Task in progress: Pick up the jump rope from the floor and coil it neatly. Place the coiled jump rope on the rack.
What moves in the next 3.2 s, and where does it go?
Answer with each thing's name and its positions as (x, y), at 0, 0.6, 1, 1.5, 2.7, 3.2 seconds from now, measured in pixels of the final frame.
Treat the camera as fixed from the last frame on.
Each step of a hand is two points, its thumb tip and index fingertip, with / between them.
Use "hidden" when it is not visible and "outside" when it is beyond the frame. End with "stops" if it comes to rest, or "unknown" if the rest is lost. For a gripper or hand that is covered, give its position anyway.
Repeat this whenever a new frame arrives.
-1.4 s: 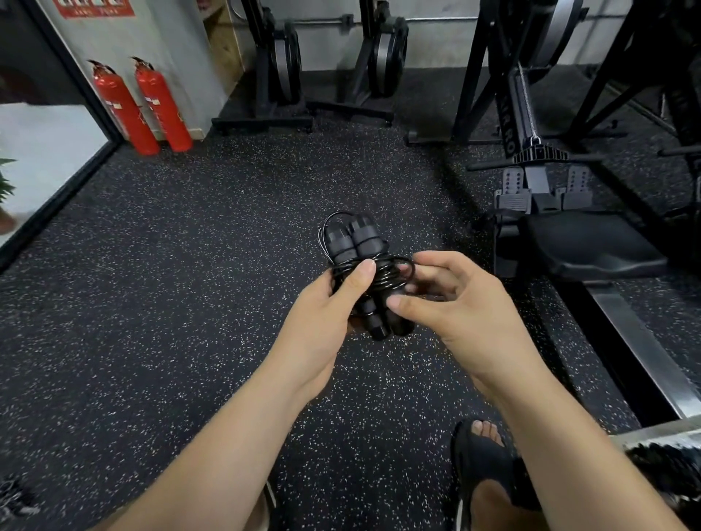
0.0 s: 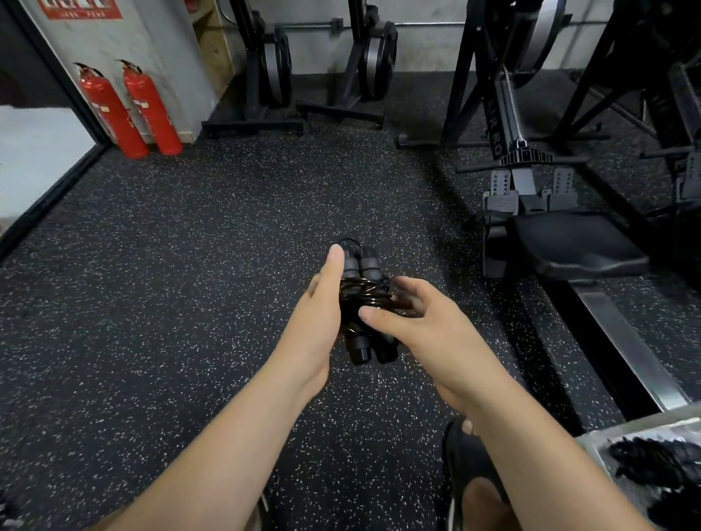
coiled black jump rope: (365, 301) (498, 362) (674, 519) outside outside outside
left hand: (340, 241)/(366, 268) (503, 315)/(488, 321) outside/(679, 494) outside outside outside
right hand: (358, 312)/(389, 272) (501, 401)/(512, 366) outside outside outside outside

